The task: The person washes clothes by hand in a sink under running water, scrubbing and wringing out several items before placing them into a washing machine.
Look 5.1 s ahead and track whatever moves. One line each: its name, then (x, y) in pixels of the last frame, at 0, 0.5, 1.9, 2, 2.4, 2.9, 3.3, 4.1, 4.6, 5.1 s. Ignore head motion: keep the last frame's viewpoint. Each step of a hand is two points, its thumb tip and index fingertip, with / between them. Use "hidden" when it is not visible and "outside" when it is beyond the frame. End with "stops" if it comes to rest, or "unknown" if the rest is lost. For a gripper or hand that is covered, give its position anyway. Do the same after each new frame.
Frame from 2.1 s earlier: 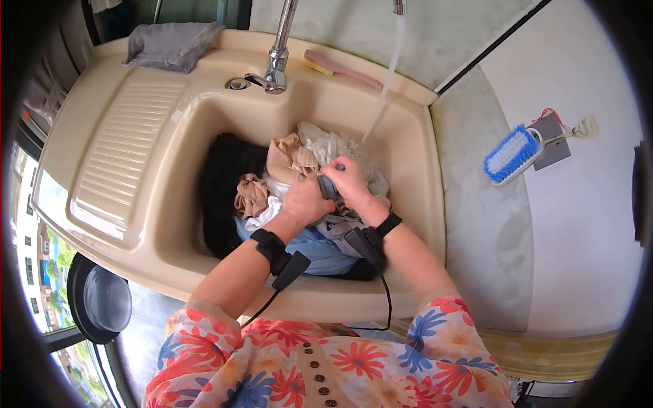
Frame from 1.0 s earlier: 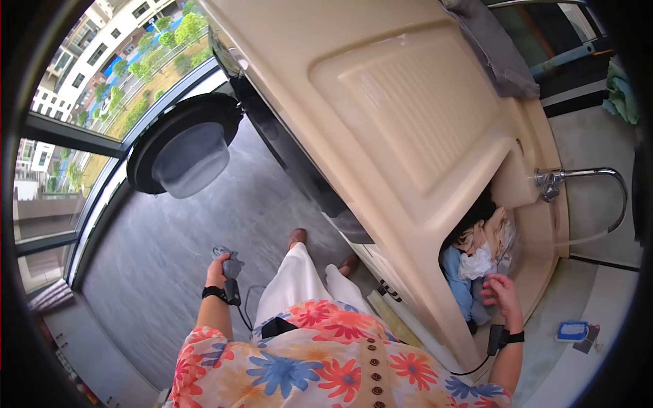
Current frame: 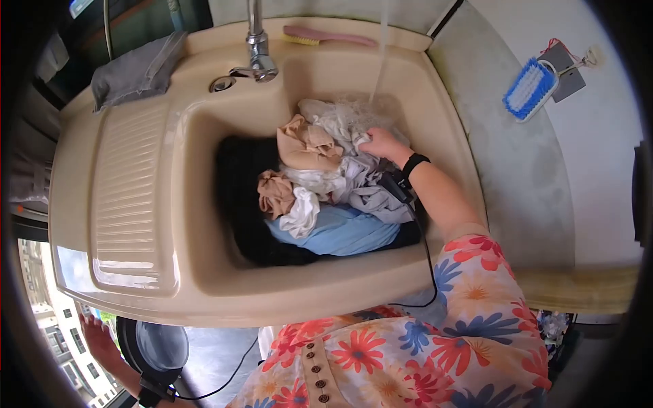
cream striped garment: (345, 125) (411, 107) (336, 120) (331, 115) (322, 143) stops
light gray underwear: hidden hidden (373, 123) (366, 136) (383, 111) (379, 128) (393, 112) (380, 113) (344, 150) (392, 97)
left hand: (85, 325)/(81, 311) (232, 147)/(234, 101) (344, 167)/(352, 153) (351, 155)/(359, 137) (350, 105)/(353, 116) (357, 125)/(353, 118) (347, 96)/(341, 102) (303, 151)/(301, 150) (373, 220)/(376, 212) (343, 200)/(359, 185)
right hand: (358, 146)/(365, 134) (415, 81)/(401, 72) (385, 128)/(382, 115) (376, 143)/(372, 131) (390, 97)/(384, 95) (403, 111)/(404, 113) (443, 79)/(437, 76) (452, 72)/(439, 66) (348, 158)/(345, 134) (464, 32)/(451, 13)

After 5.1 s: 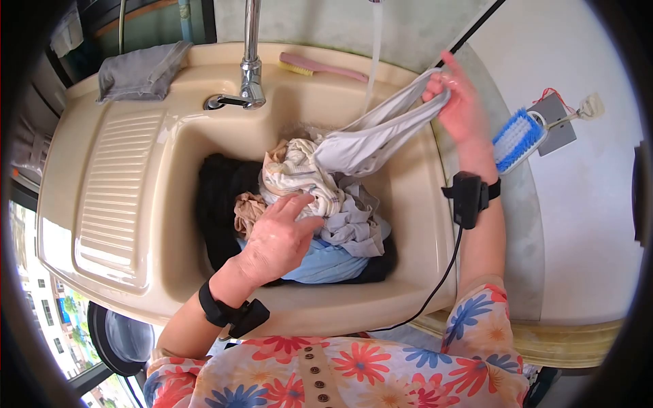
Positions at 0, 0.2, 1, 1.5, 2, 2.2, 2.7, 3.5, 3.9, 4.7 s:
light gray underwear: (367, 141) (375, 144) (374, 158) (367, 154) (365, 161) (367, 148) (318, 140) (287, 204) (267, 234) (277, 220)
left hand: (305, 235)/(320, 224) (294, 221)/(306, 210) (283, 229)/(291, 221) (282, 233)/(290, 225) (280, 234)/(287, 225) (284, 229)/(290, 206) (290, 194)/(279, 171) (248, 208)/(269, 216) (237, 202)/(262, 201) (287, 235)/(295, 210)
right hand: (450, 81)/(441, 59) (419, 87)/(422, 63) (407, 120)/(400, 105) (394, 128)/(391, 113) (388, 129)/(381, 118) (425, 66)/(410, 47) (401, 95)/(387, 52) (304, 204)/(299, 179) (293, 263)/(271, 235) (271, 183)/(261, 181)

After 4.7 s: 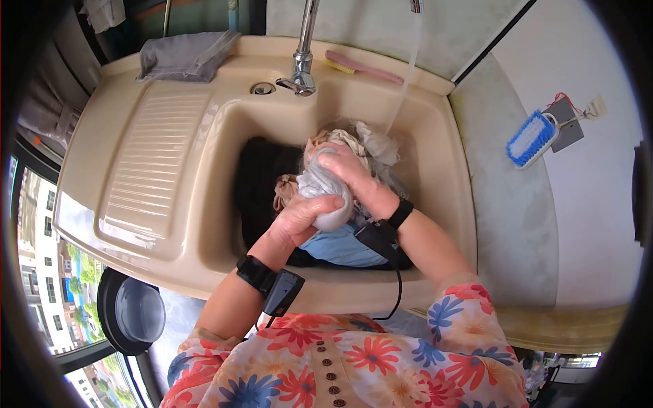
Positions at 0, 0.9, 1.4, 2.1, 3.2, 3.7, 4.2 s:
light gray underwear: (326, 192) (316, 184) (309, 170) (155, 347) hidden hidden hidden
white underwear with blue patch: (377, 145) (377, 145) (377, 145) (377, 145) (377, 145) (368, 136) (414, 121)
left hand: (339, 201)/(344, 184) (336, 208)/(337, 192) (319, 203)/(301, 192) (147, 366)/(151, 350) (102, 292)/(106, 283) (94, 182)/(99, 161) (333, 146)/(334, 140)
right hand: (321, 159)/(312, 157) (311, 167)/(304, 167) (327, 173)/(317, 157) (268, 211)/(271, 208) (349, 200)/(350, 174) (369, 154)/(374, 138) (425, 103)/(421, 105)

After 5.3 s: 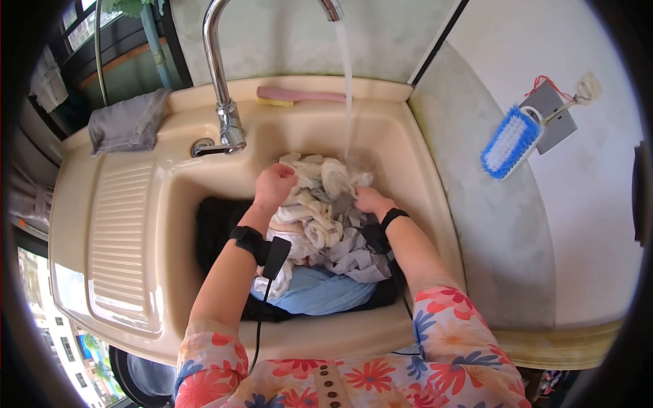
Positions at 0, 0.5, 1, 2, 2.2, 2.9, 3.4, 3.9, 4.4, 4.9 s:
white underwear with blue patch: (326, 175) (313, 180) (360, 175) (331, 193) (353, 186) (352, 176) (329, 180) (333, 174) (325, 179) (358, 146)
left hand: (295, 180)/(290, 173) (301, 201)/(295, 184) (333, 193)/(328, 167) (311, 205)/(312, 186) (344, 209)/(344, 182) (327, 182)/(323, 147) (332, 202)/(324, 197) (317, 159)/(323, 156) (336, 221)/(331, 218) (332, 241)/(322, 244)
right hand: (354, 198)/(355, 193) (343, 202)/(343, 183) (388, 165)/(381, 160) (353, 203)/(349, 192) (363, 186)/(349, 179) (371, 172)/(371, 150) (365, 197)/(361, 192) (345, 166)/(343, 150) (364, 209)/(361, 202) (388, 126)/(384, 106)

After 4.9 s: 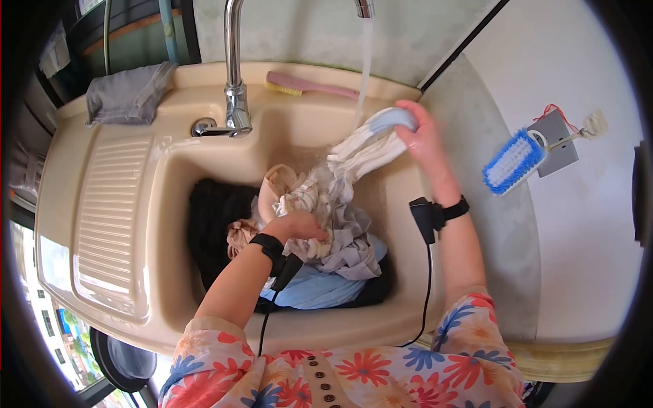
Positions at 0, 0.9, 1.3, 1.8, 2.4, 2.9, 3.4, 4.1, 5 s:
white underwear with blue patch: (367, 145) (372, 152) (334, 178) (334, 198) (311, 247) (317, 207) (322, 213) (302, 224) (292, 219)
left hand: (327, 236)/(316, 237) (326, 224)/(324, 215) (321, 243)/(321, 231) (298, 206)/(310, 211) (304, 201)/(323, 204) (293, 204)/(309, 191) (274, 203)/(316, 197) (293, 217)/(316, 215) (301, 251)/(281, 225)
right hand: (398, 129)/(397, 108) (408, 124)/(406, 107) (359, 198)/(353, 187) (349, 190)/(327, 182) (361, 308)/(335, 316) (337, 198)/(326, 187) (364, 149)/(329, 144) (320, 172)/(314, 163) (289, 199)/(293, 194)

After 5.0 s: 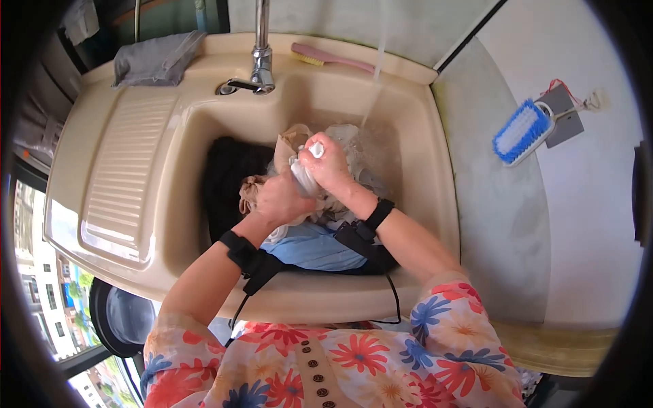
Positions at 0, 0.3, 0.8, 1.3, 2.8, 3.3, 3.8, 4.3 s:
cream striped garment: (332, 207) (332, 207) hidden hidden (336, 162) (338, 151) (345, 151) (340, 134)
white underwear with blue patch: (306, 171) (309, 171) (201, 200) (111, 340) hidden hidden hidden hidden
left hand: (312, 202)/(294, 177) (308, 205)/(290, 152) (180, 209)/(193, 182) (116, 358)/(117, 347) (46, 236)/(47, 224) (316, 155)/(317, 144) (330, 141)/(328, 144) (316, 117)/(313, 111)
right hand: (304, 151)/(309, 147) (318, 151)/(312, 145) (255, 196)/(240, 167) (215, 212)/(209, 203) (353, 151)/(349, 139) (363, 169)/(362, 156) (362, 156)/(369, 153) (384, 130)/(381, 136)

